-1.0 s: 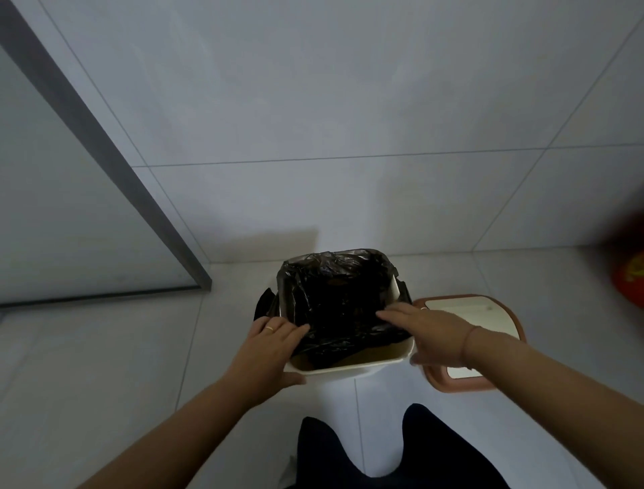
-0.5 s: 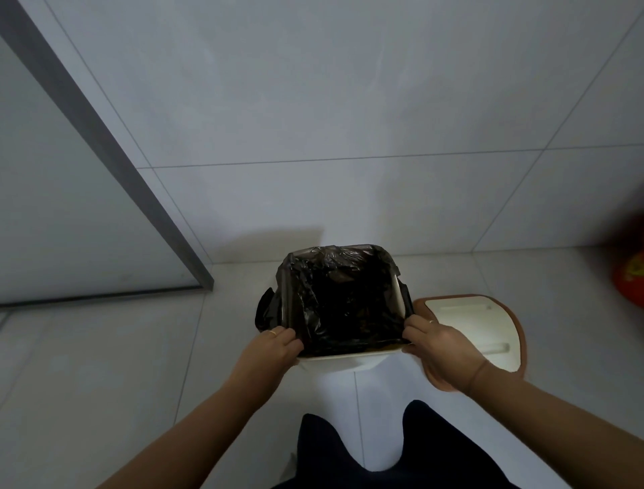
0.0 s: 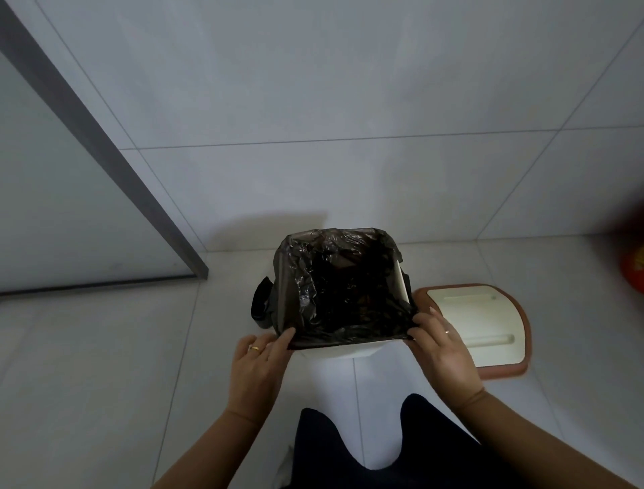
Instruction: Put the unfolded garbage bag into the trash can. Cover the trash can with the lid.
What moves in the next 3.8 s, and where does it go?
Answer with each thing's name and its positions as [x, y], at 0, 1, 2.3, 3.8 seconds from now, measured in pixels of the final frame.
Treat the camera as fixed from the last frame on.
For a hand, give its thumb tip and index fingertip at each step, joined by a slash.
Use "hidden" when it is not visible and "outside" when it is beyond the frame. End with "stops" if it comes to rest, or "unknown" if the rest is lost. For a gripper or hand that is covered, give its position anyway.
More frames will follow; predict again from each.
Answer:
black garbage bag: [340, 287] [344, 286] [324, 287] [324, 287]
cream trash can lid with brown rim: [475, 330] [475, 330] [476, 328] [347, 273]
left hand: [287, 341]/[287, 332] [285, 275]/[295, 282] [460, 314]/[432, 301] [301, 279]/[294, 246]
right hand: [411, 334]/[414, 333] [402, 275]/[397, 286] [507, 311]/[519, 311] [405, 254]/[402, 244]

